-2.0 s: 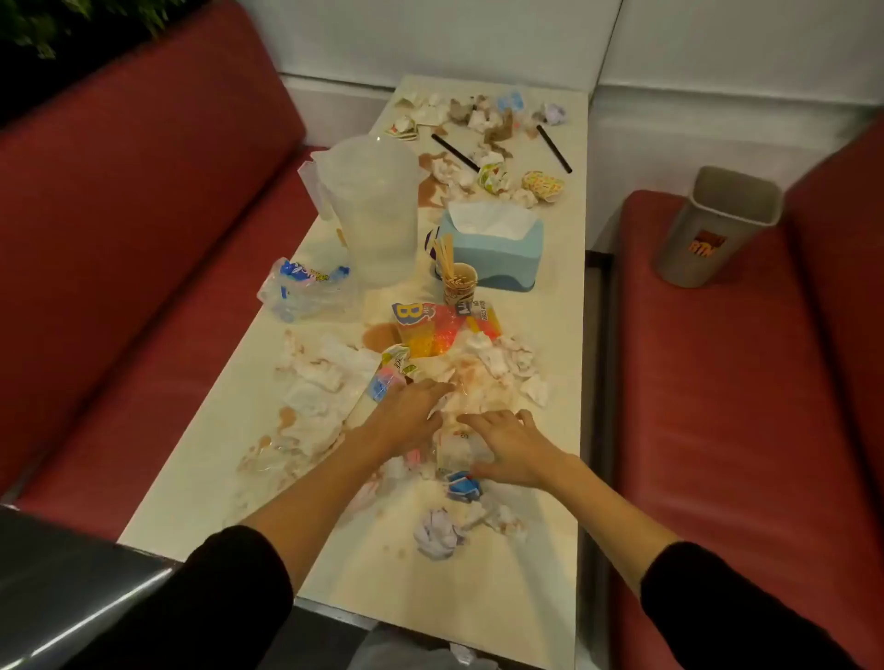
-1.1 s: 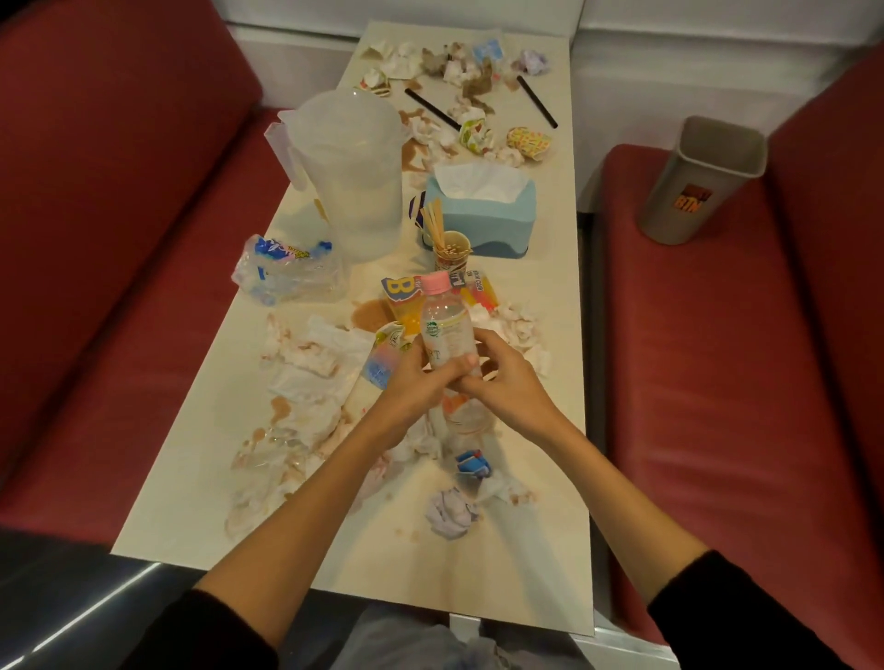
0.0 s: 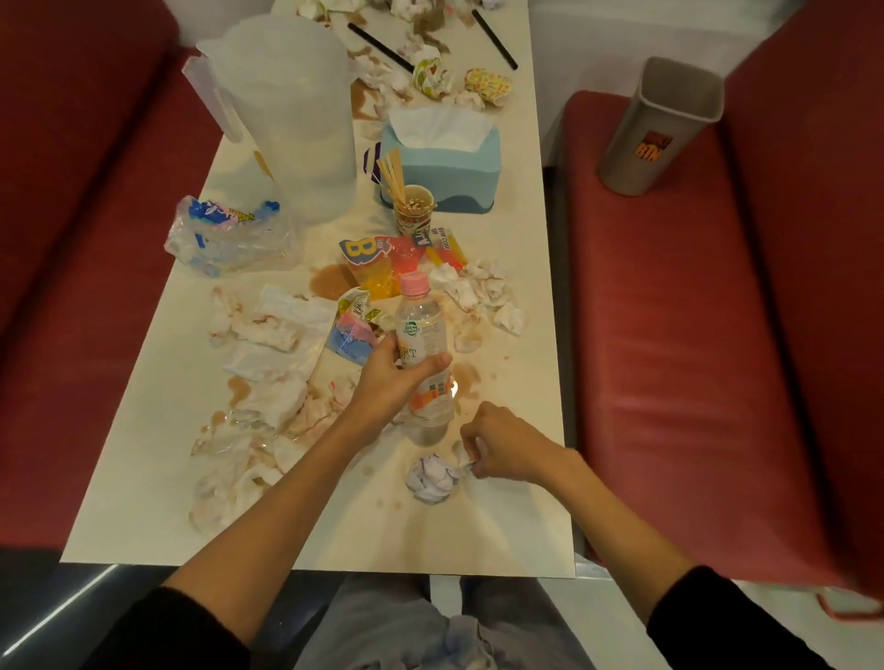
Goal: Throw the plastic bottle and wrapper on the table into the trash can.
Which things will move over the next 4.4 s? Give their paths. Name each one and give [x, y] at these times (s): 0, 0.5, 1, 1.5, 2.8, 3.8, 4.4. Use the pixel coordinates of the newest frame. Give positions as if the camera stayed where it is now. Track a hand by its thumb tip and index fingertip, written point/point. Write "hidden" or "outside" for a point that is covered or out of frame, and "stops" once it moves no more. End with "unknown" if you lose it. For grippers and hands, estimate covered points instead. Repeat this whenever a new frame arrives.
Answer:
clear plastic bottle with pink cap: [424, 348] [510, 302] [693, 199] [810, 59] [663, 96] hidden hidden
small blue and white wrapper: [509, 402] [568, 375] [742, 255] [869, 110] [678, 128] hidden hidden
left hand: [445, 355]/[428, 331] [531, 306]/[510, 282] [716, 209]/[687, 186] [832, 71]/[803, 47] [670, 101]/[656, 95] [673, 115]/[664, 104] [747, 49]/[754, 10]
right hand: [476, 466]/[477, 457] [557, 371]/[568, 370] [713, 253]/[734, 252] [839, 110]/[864, 99] [669, 127]/[668, 127] [698, 99]/[691, 97] [775, 60]/[772, 37]

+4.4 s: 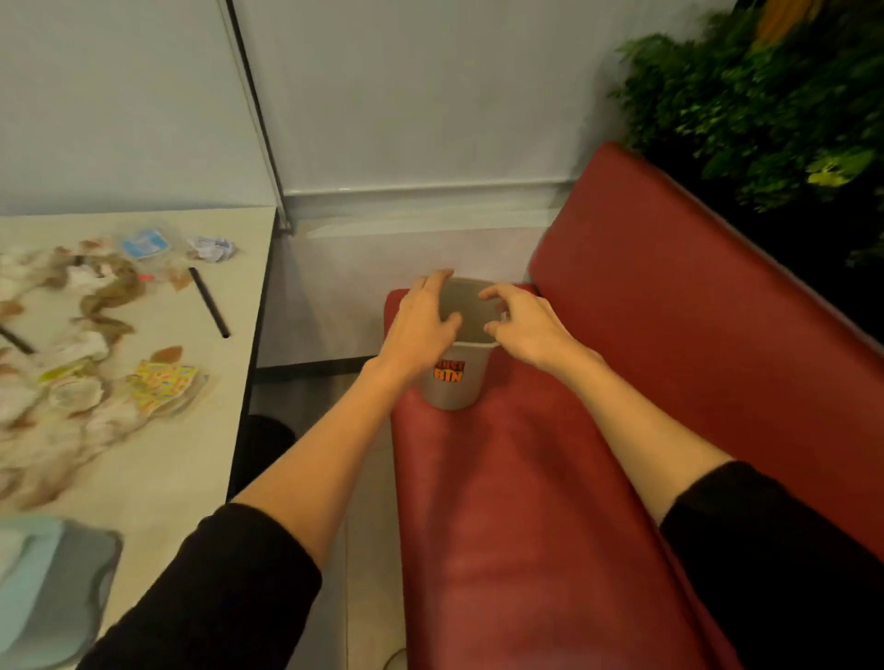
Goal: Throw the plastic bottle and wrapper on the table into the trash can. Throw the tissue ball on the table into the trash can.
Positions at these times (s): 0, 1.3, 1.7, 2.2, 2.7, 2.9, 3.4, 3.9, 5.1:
left hand: [452, 317]/[447, 271] outside outside outside outside outside outside outside outside
right hand: [490, 327]/[481, 297] outside outside outside outside outside outside outside outside

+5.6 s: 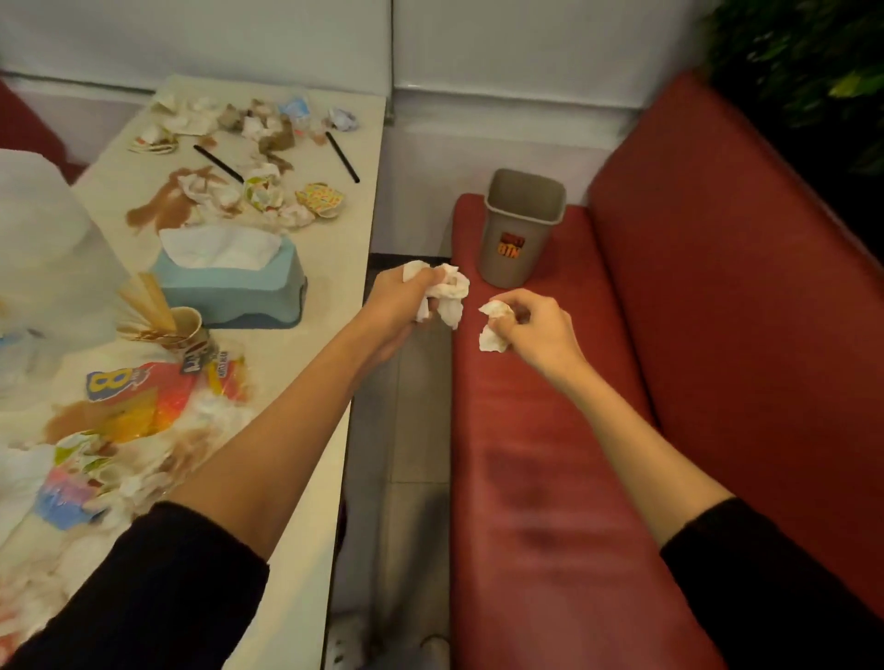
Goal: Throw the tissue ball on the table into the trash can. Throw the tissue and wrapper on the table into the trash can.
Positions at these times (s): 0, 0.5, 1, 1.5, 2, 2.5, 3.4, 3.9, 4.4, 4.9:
crumpled white tissue wad: [442, 290] [523, 186] [528, 177] hidden hidden hidden hidden hidden hidden hidden
small stained tissue ball: [495, 326] [568, 198] [543, 172] hidden hidden hidden hidden hidden hidden hidden
clear plastic wrapper with white tissue: [218, 412] [218, 412] [218, 412] [218, 412] [218, 412] [218, 412] [218, 412] [218, 412] [211, 428] [185, 429]
left hand: [440, 271]/[447, 281] [524, 174]/[526, 185] [530, 169]/[525, 176] [524, 220]/[522, 217] [528, 203]/[528, 199] [530, 172]/[532, 157] [290, 353]/[289, 329] [168, 444]/[177, 417] [160, 456]/[170, 430] [183, 426]/[190, 408]
right hand: [495, 318]/[486, 305] [570, 202]/[580, 176] [547, 181]/[543, 172] [529, 224]/[526, 228] [540, 206]/[532, 208] [555, 175]/[545, 162] [326, 331]/[304, 317] [239, 423]/[255, 386] [239, 444]/[256, 439] [197, 463]/[200, 459]

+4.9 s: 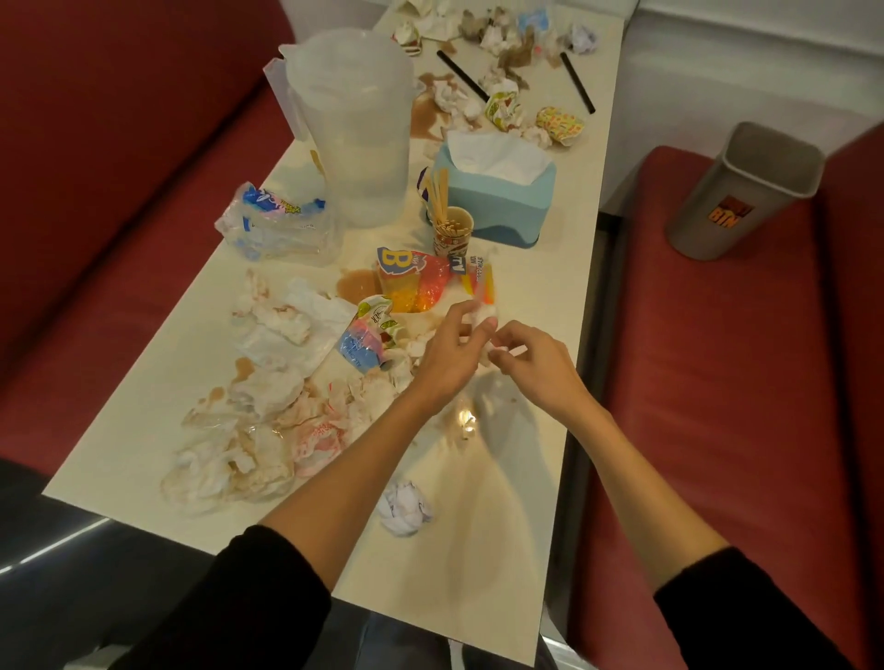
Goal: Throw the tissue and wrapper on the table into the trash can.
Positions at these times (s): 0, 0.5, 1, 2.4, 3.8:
clear plastic wrapper with white tissue: [482, 316] [428, 286] [421, 358] [300, 339] [613, 314]
crumpled lavender-white paper ball: [403, 507] [403, 507] [403, 507] [364, 431] [653, 393]
left hand: [492, 314]/[482, 299] [428, 301]/[440, 284] [445, 374]/[442, 356] [308, 351]/[308, 357] [644, 322]/[627, 329]
right hand: [490, 348]/[489, 345] [450, 379]/[448, 385] [443, 357]/[445, 348] [345, 446]/[348, 406] [653, 360]/[642, 360]

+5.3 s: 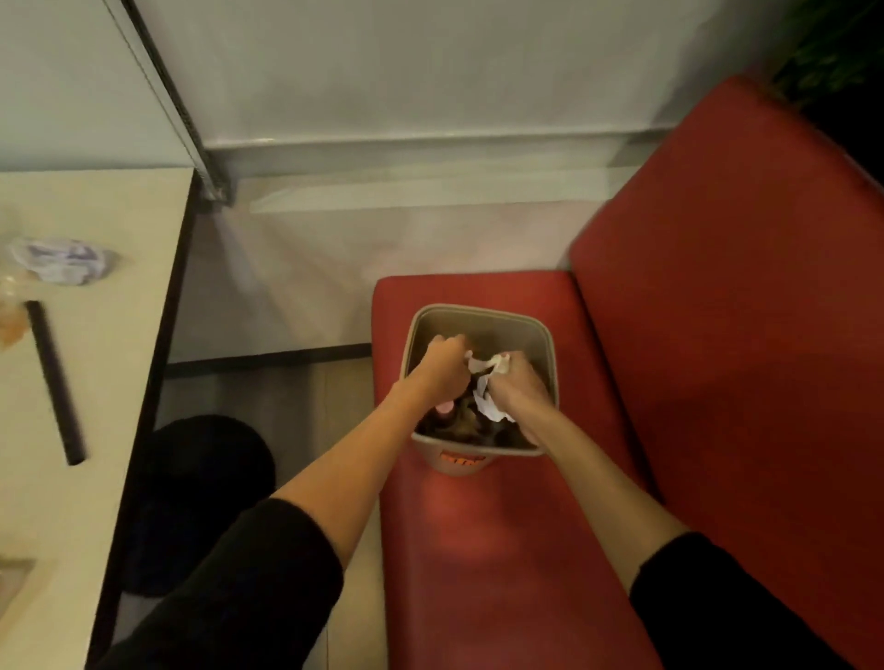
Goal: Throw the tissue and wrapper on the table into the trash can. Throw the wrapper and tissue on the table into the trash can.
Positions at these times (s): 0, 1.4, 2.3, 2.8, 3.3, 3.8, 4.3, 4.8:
left hand: [449, 363]/[464, 354] [444, 654]/[431, 523] unknown
right hand: [489, 383]/[489, 366] outside/[566, 610] unknown

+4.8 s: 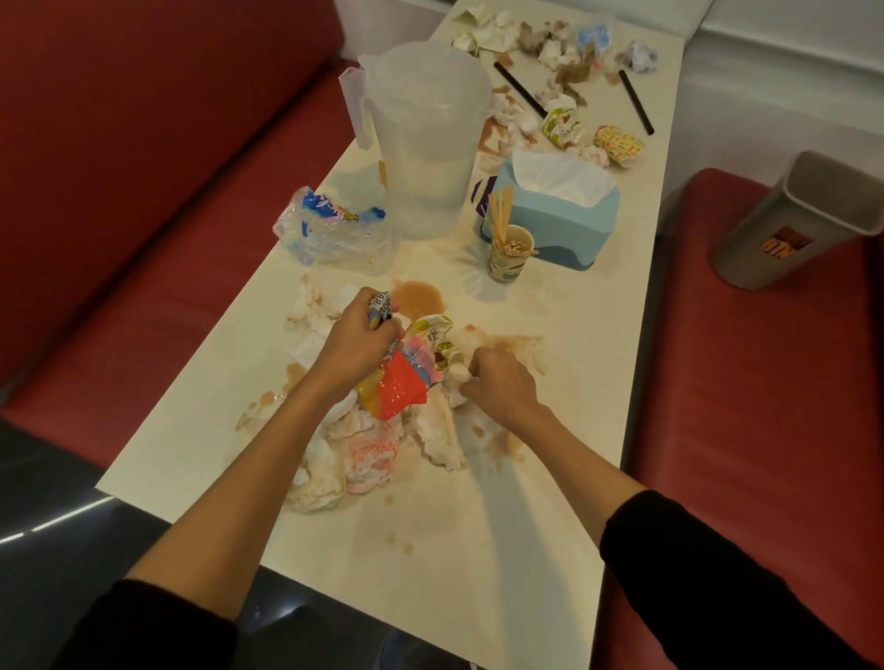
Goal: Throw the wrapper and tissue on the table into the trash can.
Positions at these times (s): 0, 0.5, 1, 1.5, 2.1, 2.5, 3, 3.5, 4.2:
red and orange snack wrapper: [396, 374] [397, 399] [386, 407] [447, 386] [685, 401] [851, 352] outside outside [805, 216]
long crumpled stained tissue: [459, 376] [466, 392] [437, 423] [505, 381] [673, 356] [833, 320] outside [860, 195] hidden
left hand: [402, 316]/[394, 310] [413, 317]/[402, 328] [399, 327]/[393, 337] [454, 299]/[448, 305] [673, 307]/[651, 312] [823, 271]/[817, 280] outside outside [824, 215]/[797, 205]
right hand: [470, 384]/[475, 373] [477, 381]/[454, 351] [422, 446]/[436, 403] [514, 378]/[502, 367] [708, 355]/[695, 347] [879, 320]/[868, 308] outside [880, 169]/[883, 164] [815, 228]/[811, 233]

